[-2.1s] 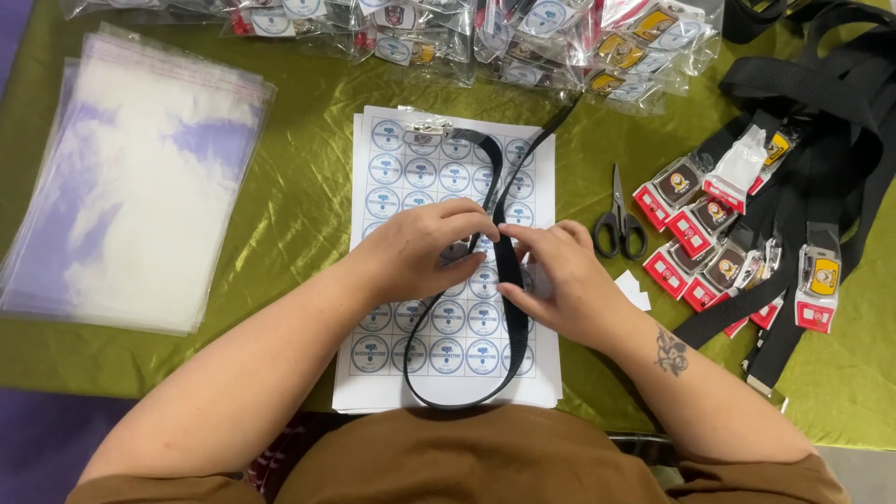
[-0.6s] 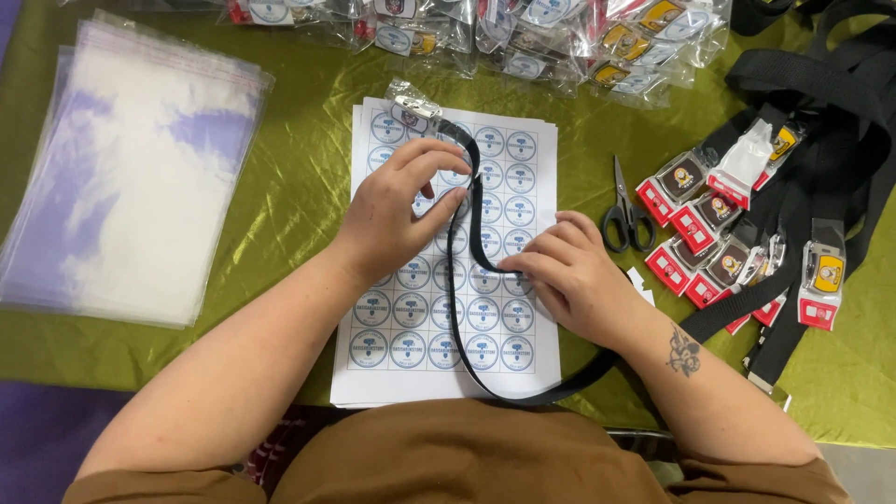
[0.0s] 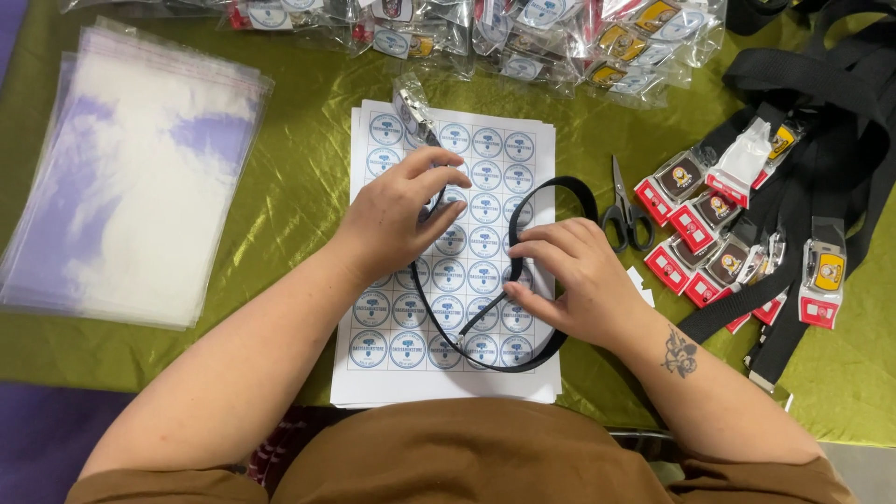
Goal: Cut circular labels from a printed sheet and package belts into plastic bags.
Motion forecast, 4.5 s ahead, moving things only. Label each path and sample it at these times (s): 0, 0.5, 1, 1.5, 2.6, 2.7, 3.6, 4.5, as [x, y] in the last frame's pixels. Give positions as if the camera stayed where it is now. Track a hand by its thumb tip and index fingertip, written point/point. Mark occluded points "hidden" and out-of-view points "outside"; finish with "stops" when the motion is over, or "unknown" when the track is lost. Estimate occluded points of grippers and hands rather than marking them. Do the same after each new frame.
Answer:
black belt with silver buckle: [497, 273] [494, 260] [486, 255] [497, 229] [498, 225] [501, 227] [499, 229] [493, 222]
left hand: [462, 204]/[464, 188] [433, 167]/[436, 137] [438, 174]/[443, 149] [453, 202]/[452, 200] [472, 222]/[465, 201] [476, 228]/[477, 195] [471, 229]/[471, 207] [434, 175]/[433, 175]
right hand: [510, 281]/[508, 255] [519, 271]/[493, 260] [507, 285]/[503, 292] [532, 264]/[515, 259] [529, 246]/[538, 243] [536, 239]/[539, 224] [540, 243]/[515, 236] [510, 279]/[489, 269]

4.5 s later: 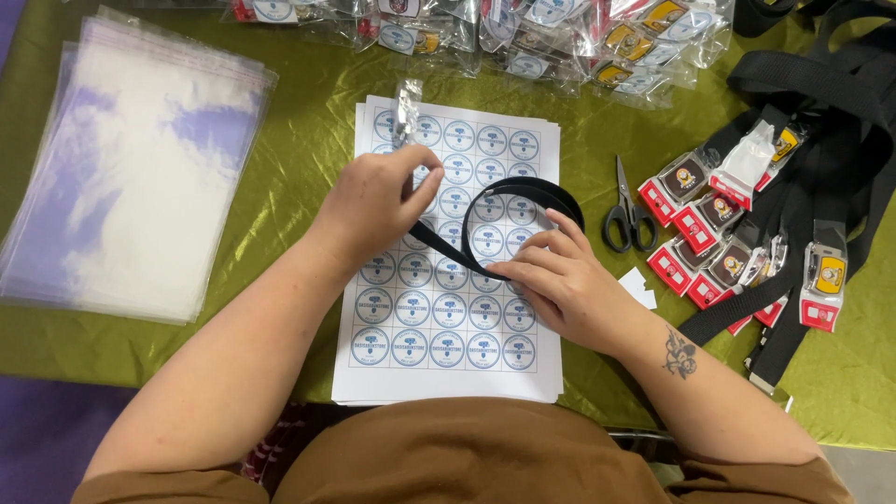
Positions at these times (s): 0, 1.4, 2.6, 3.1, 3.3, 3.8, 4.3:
left hand: [439, 174]/[438, 174] [436, 216]/[442, 209] [409, 197]/[413, 206] [440, 233]/[449, 221] [455, 245]/[459, 232] [414, 198]/[405, 188] [441, 234]/[448, 216]
right hand: [513, 278]/[493, 269] [502, 277]/[493, 255] [531, 262]/[515, 265] [541, 250]/[520, 235] [503, 278]/[491, 257] [507, 279]/[498, 276] [536, 256]/[514, 245]

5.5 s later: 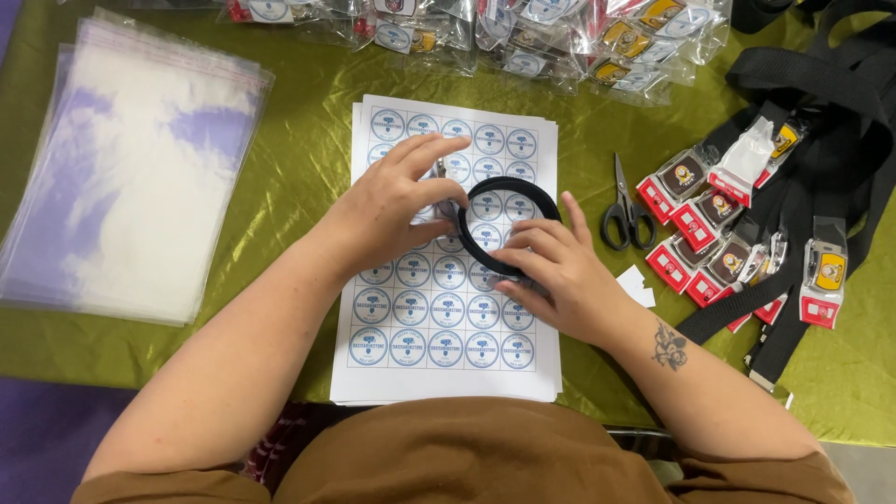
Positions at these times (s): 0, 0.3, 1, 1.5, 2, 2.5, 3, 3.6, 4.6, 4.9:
black belt with silver buckle: [504, 224] [501, 224] [498, 232] [502, 232] [490, 232] [508, 228] [510, 214] [512, 215] [562, 190] [575, 176]
clear plastic bag: [136, 171] [136, 171] [136, 171] [136, 171] [136, 171] [136, 171] [136, 171] [143, 172] [354, 219] [353, 184]
left hand: [446, 225]/[461, 202] [441, 203]/[444, 201] [436, 210]/[456, 195] [441, 210]/[447, 209] [420, 201]/[432, 187] [451, 233]/[472, 201] [267, 80]/[184, 19] [203, 104]/[168, 75] [448, 241]/[443, 177] [487, 236]/[457, 165]
right hand: [496, 282]/[493, 258] [499, 278]/[492, 264] [546, 243]/[532, 255] [498, 281]/[498, 268] [528, 265]/[519, 265] [519, 267]/[529, 204] [517, 268]/[520, 222] [518, 267]/[521, 223] [563, 218]/[580, 218] [595, 199]/[611, 210]

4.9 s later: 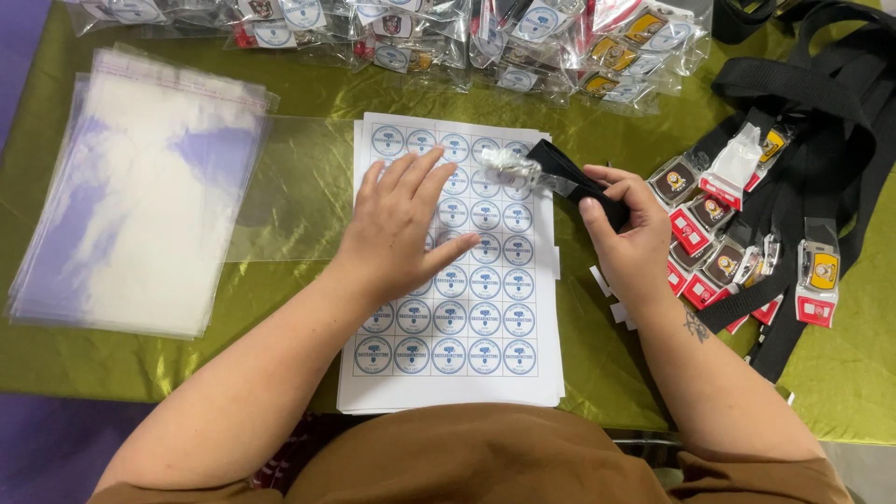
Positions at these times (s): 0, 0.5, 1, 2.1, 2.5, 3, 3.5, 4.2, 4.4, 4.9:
black belt with silver buckle: [564, 179] [528, 229] [518, 230] [530, 224] [527, 207] [524, 204] [525, 206] [525, 211] [523, 214] [509, 221]
clear plastic bag: [350, 190] [348, 190] [348, 190] [369, 169] [368, 169] [366, 168] [369, 175] stops
left hand: [481, 238]/[450, 171] [497, 228]/[503, 192] [489, 271]/[507, 210] [451, 241]/[462, 207] [433, 225]/[462, 211] [427, 214]/[450, 192] [410, 199]/[430, 194] [418, 188]/[433, 167] [420, 193]/[430, 176] [406, 195]/[428, 180]
right hand: [584, 200]/[600, 210] [562, 252]/[577, 266] [540, 253]/[541, 240] [541, 249]/[554, 226] [542, 234]/[533, 224] [530, 241]/[525, 225] [537, 237]/[529, 226] [532, 241]/[531, 211] [521, 253]/[528, 212] [537, 244]/[507, 222]

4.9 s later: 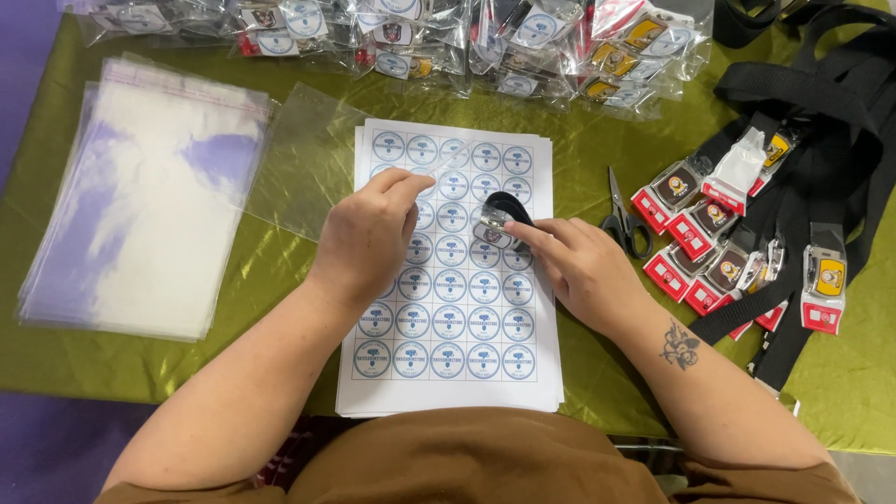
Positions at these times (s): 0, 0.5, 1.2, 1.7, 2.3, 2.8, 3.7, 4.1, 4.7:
black belt with silver buckle: [510, 224] [506, 225] [504, 228] [520, 246] [535, 207] [522, 210] [546, 202] [533, 208] [539, 209]
clear plastic bag: [364, 179] [366, 185] [429, 127] [464, 147] [470, 157] [497, 166] [512, 156] [535, 184] [589, 236]
left hand: [406, 198]/[428, 183] [416, 210]/[434, 193] [422, 196]/[439, 171] [471, 218]/[507, 193] [501, 264]/[547, 225] [580, 304]/[627, 261] [417, 160]/[505, 101] [482, 190]/[513, 171] [571, 227]/[564, 225]
right hand: [538, 248]/[507, 225] [541, 250]/[504, 231] [534, 255]/[506, 235] [551, 277]/[532, 267] [560, 246]/[543, 227] [529, 274]/[516, 231] [569, 242]/[548, 219] [556, 243]/[537, 219] [562, 243]/[552, 212]

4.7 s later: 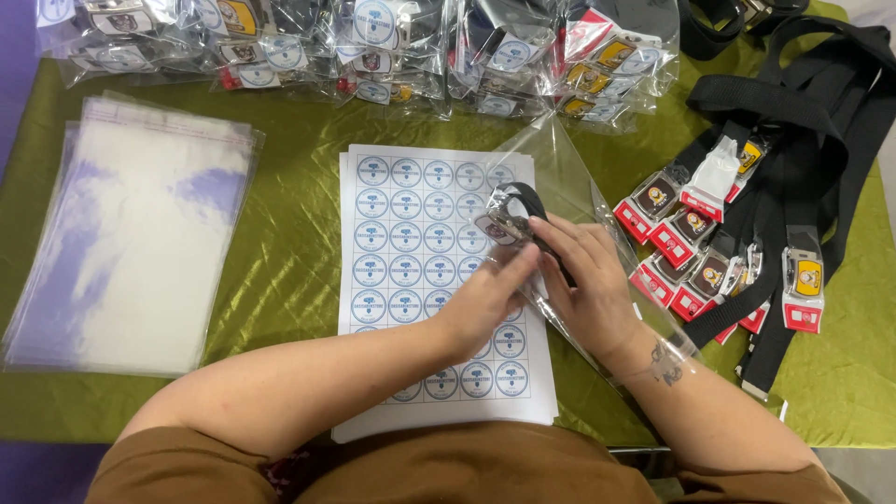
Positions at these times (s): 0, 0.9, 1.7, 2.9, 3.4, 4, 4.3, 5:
black belt with silver buckle: [519, 220] [491, 236] [478, 238] [462, 233] [468, 236] [467, 241] [466, 244] [464, 250]
clear plastic bag: [567, 245] [529, 244] [511, 243] [504, 254] [505, 256] [505, 256] [505, 259] [512, 269]
left hand: [550, 237]/[546, 234] [462, 250]/[454, 190] [465, 273]/[456, 196] [455, 289]/[449, 175] [463, 300]/[459, 190] [465, 303]/[459, 192] [465, 306]/[459, 193] [456, 306]/[450, 189]
right hand: [544, 252]/[533, 222] [512, 271]/[509, 235] [510, 270]/[508, 227] [509, 277]/[506, 235] [487, 292]/[488, 262] [492, 291]/[499, 282] [480, 307]/[489, 281] [487, 294]/[483, 284]

